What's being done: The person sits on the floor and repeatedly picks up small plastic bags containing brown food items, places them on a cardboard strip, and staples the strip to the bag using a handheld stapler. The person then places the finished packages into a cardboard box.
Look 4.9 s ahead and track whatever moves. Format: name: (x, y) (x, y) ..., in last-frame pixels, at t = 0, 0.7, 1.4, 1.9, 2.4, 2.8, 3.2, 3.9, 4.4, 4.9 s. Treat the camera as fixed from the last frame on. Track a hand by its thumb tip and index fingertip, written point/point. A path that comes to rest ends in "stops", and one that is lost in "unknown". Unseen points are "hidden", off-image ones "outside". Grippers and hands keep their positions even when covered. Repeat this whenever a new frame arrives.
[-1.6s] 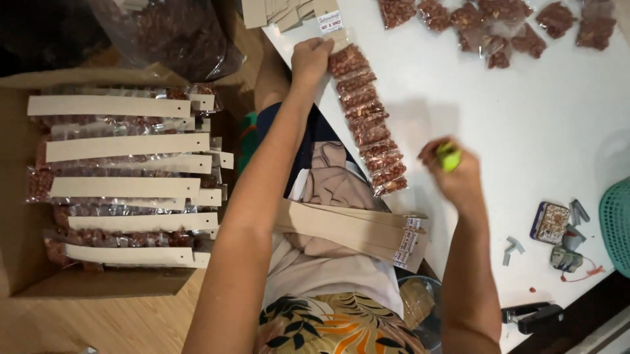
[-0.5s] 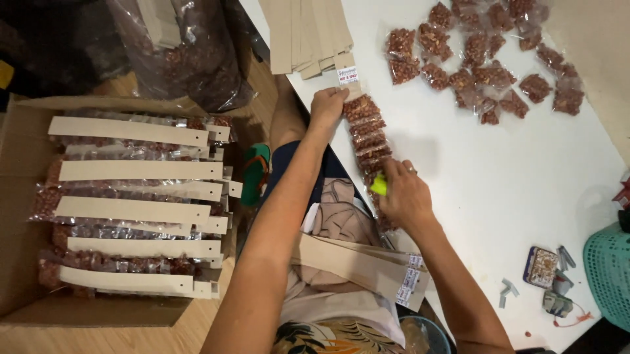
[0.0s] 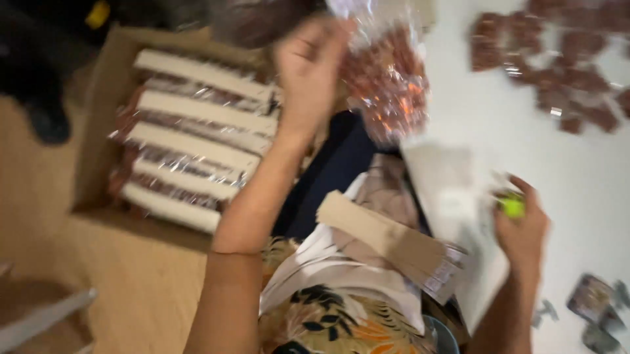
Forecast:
lime green stapler: (511, 205) (487, 206) outside (532, 110) (511, 185) (548, 196) (549, 197) (569, 185) (556, 210) (558, 191)
labeled cardboard strip: (386, 241) (394, 244) (388, 199) (384, 174) (432, 68) (524, 70) (545, 80) (590, 121) (476, 85) (542, 92)
small bag of brown nuts: hidden hidden hidden hidden (519, 162) (487, 205) (486, 203) (504, 204) (450, 180) hidden
small bag of brown nuts: hidden hidden hidden hidden hidden hidden hidden hidden (524, 190) (481, 196)
left hand: (352, 30)/(356, 31) (347, 232)/(357, 198) unknown
right hand: (499, 204)/(509, 178) (472, 207)/(479, 187) (583, 4)/outside (530, 128)/(541, 87) (504, 188)/(525, 175) (506, 187)/(523, 181) (509, 185)/(533, 178) (605, 159)/(569, 162) (544, 218)/(579, 202) (519, 183)/(534, 172)

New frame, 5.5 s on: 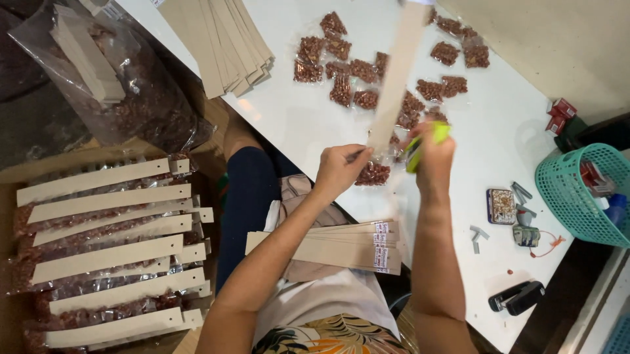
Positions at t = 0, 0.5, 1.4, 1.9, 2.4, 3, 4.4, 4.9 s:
lime green stapler: (423, 143) (416, 133) (394, 143) (398, 132) (393, 126) (414, 145) (413, 140) (393, 131)
labeled cardboard strip: (398, 77) (417, 83) (356, 87) (343, 92) (384, 94) (339, 105) (340, 113) (360, 114)
small bag of brown nuts: (385, 133) (385, 133) (357, 169) (356, 172) (362, 177) (346, 170) hidden hidden
small bag of brown nuts: hidden hidden (378, 134) (378, 134) (379, 152) (380, 175) (356, 169) hidden
small bag of brown nuts: hidden hidden hidden hidden hidden (407, 118) (407, 118) (361, 159)
left hand: (372, 152)/(373, 153) (381, 157)/(380, 158) (345, 155)/(350, 149) (349, 154)/(350, 154) (361, 162)/(363, 161) (338, 149)/(339, 143) (344, 149)/(344, 149) (347, 145)/(354, 140)
right hand: (423, 120)/(416, 131) (429, 100)/(415, 112) (368, 154)/(375, 145) (389, 117)/(384, 126) (389, 99)/(379, 115) (383, 153)/(388, 143) (410, 145)/(420, 131) (372, 141)/(377, 132)

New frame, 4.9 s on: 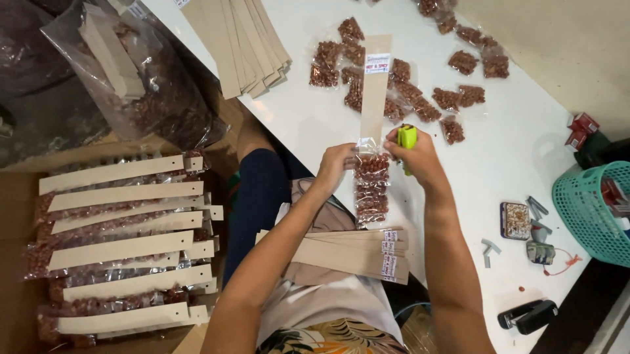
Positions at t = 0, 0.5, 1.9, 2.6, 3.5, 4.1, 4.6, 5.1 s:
lime green stapler: (407, 139) (425, 130) (407, 128) (410, 111) (452, 158) (420, 119) (433, 104) (451, 114)
labeled cardboard strip: (373, 120) (387, 122) (371, 125) (386, 126) (365, 134) (381, 130) (395, 134) (364, 143)
small bag of brown nuts: (452, 130) (452, 130) (452, 130) (452, 130) (414, 164) (383, 151) (390, 156) (367, 148)
left hand: (359, 150)/(366, 146) (374, 150)/(375, 150) (368, 137)/(368, 138) (375, 143)/(377, 143) (359, 139)/(359, 137) (376, 131)/(377, 132) (386, 136)/(389, 139) (356, 126)/(355, 126)
right hand: (384, 147)/(390, 138) (431, 104)/(414, 116) (382, 135)/(391, 126) (408, 83)/(400, 101) (425, 161)/(430, 153) (404, 118)/(408, 113) (434, 77)/(418, 93) (448, 117)/(459, 105)

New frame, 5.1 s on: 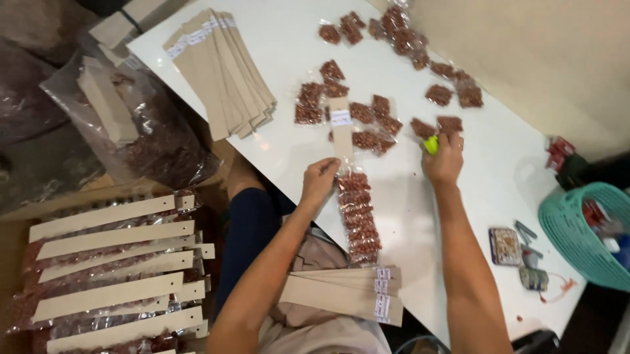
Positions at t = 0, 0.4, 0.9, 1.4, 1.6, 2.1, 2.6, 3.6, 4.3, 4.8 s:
lime green stapler: (431, 145) (390, 147) (407, 137) (376, 126) (378, 151) (380, 143) (402, 128) (410, 138) (404, 120) (395, 124)
labeled cardboard strip: (349, 177) (357, 174) (369, 175) (348, 176) (341, 184) (352, 181) (364, 182) (346, 187) (354, 183) (354, 201)
small bag of brown nuts: (423, 129) (358, 174) (370, 179) (349, 176) (339, 176) hidden hidden hidden hidden hidden
small bag of brown nuts: hidden hidden hidden hidden (366, 137) (352, 170) (368, 171) (342, 168) hidden hidden
small bag of brown nuts: hidden hidden hidden hidden (390, 122) (390, 122) (384, 137) (372, 167) (357, 162) hidden
left hand: (340, 161)/(340, 161) (343, 160)/(347, 156) (363, 162)/(364, 160) (336, 162)/(338, 160) (324, 160)/(325, 160) (341, 157)/(345, 153) (364, 153)/(363, 153) (333, 146)/(332, 143) (354, 144)/(356, 142) (358, 159)/(361, 155)
right hand: (429, 148)/(438, 136) (369, 158)/(373, 148) (419, 107)/(399, 123) (359, 127)/(369, 126) (378, 159)/(382, 142) (357, 152)/(365, 139) (417, 96)/(397, 113) (379, 145)/(385, 136) (421, 92)/(401, 109) (394, 99)/(394, 88)

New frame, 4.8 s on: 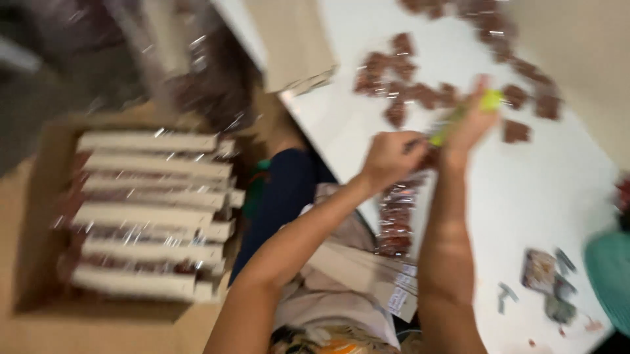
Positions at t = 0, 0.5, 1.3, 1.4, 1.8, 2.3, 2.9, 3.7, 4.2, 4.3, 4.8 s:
lime green stapler: (468, 116) (494, 208) (436, 172) (449, 142) (451, 124) (412, 167) (414, 167) (418, 153) (417, 114) (414, 120) (430, 165)
labeled cardboard strip: (402, 187) (132, 150) hidden hidden hidden hidden hidden hidden hidden hidden hidden
labeled cardboard strip: (359, 273) (359, 273) (350, 269) (353, 276) (310, 140) (383, 74) (378, 77) (432, 84) (325, 69) (321, 69) (356, 59)
small bag of brown nuts: hidden (440, 130) (440, 130) (440, 129) (431, 145) (370, 184) (378, 192) (357, 170) (346, 157) (344, 156) (357, 156)
small bag of brown nuts: hidden (398, 109) (398, 109) (398, 109) (398, 109) (398, 109) (398, 109) (398, 109) (396, 108) (399, 116) (391, 187)
left hand: (425, 144)/(427, 141) (103, 153)/(93, 138) (303, 272)/(317, 244) (304, 278)/(316, 250) (254, 184)/(259, 175) (367, 146)/(364, 137) (370, 166)/(370, 162) (385, 173)/(389, 169) (340, 138)/(338, 130) (336, 138)/(335, 130) (355, 139)/(353, 129)
right hand: (476, 89)/(479, 77) (512, 190)/(500, 193) (411, 173)/(421, 178) (428, 144)/(440, 146) (431, 135)/(449, 124) (381, 173)/(390, 167) (382, 168)/(395, 158) (432, 119)/(419, 131) (400, 123)/(407, 123) (404, 127)/(416, 118) (407, 168)/(409, 158)

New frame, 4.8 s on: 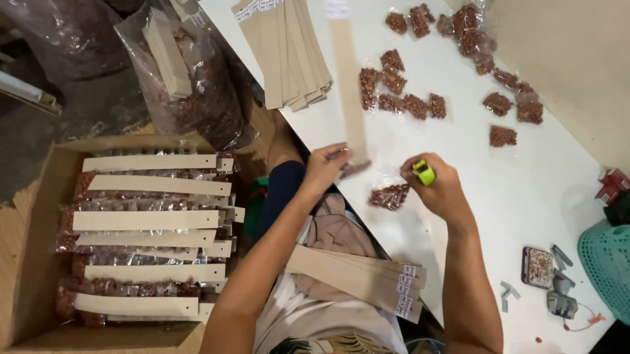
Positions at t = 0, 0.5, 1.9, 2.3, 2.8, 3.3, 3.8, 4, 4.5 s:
lime green stapler: (424, 173) (416, 156) (372, 90) (436, 155) (451, 179) (415, 171) (431, 159) (429, 163) (470, 183)
labeled cardboard strip: (348, 79) (387, 91) (324, 95) (344, 97) (366, 98) (389, 94) (444, 111) (437, 115) (373, 118)
small bag of brown nuts: (389, 196) (384, 186) (357, 179) (363, 185) (376, 190) hidden hidden hidden hidden
small bag of brown nuts: hidden hidden (365, 115) (399, 182) (416, 194) (383, 186) (400, 199) (403, 202) (377, 198)
small bag of brown nuts: hidden (438, 105) (438, 105) (463, 138) (468, 142) stops
left hand: (352, 153)/(349, 143) (375, 164)/(376, 162) (340, 160)/(341, 157) (347, 163)/(348, 159) (365, 167)/(365, 161) (376, 164)/(377, 164) (396, 180)/(399, 181) (399, 185)/(400, 185) (367, 174)/(363, 171)
right hand: (402, 177)/(403, 168) (387, 162)/(397, 149) (361, 98)/(369, 81) (427, 158)/(432, 141) (423, 195)/(435, 169) (389, 182)/(404, 161) (441, 123)/(431, 138) (441, 129)/(426, 141) (462, 185)/(464, 176)

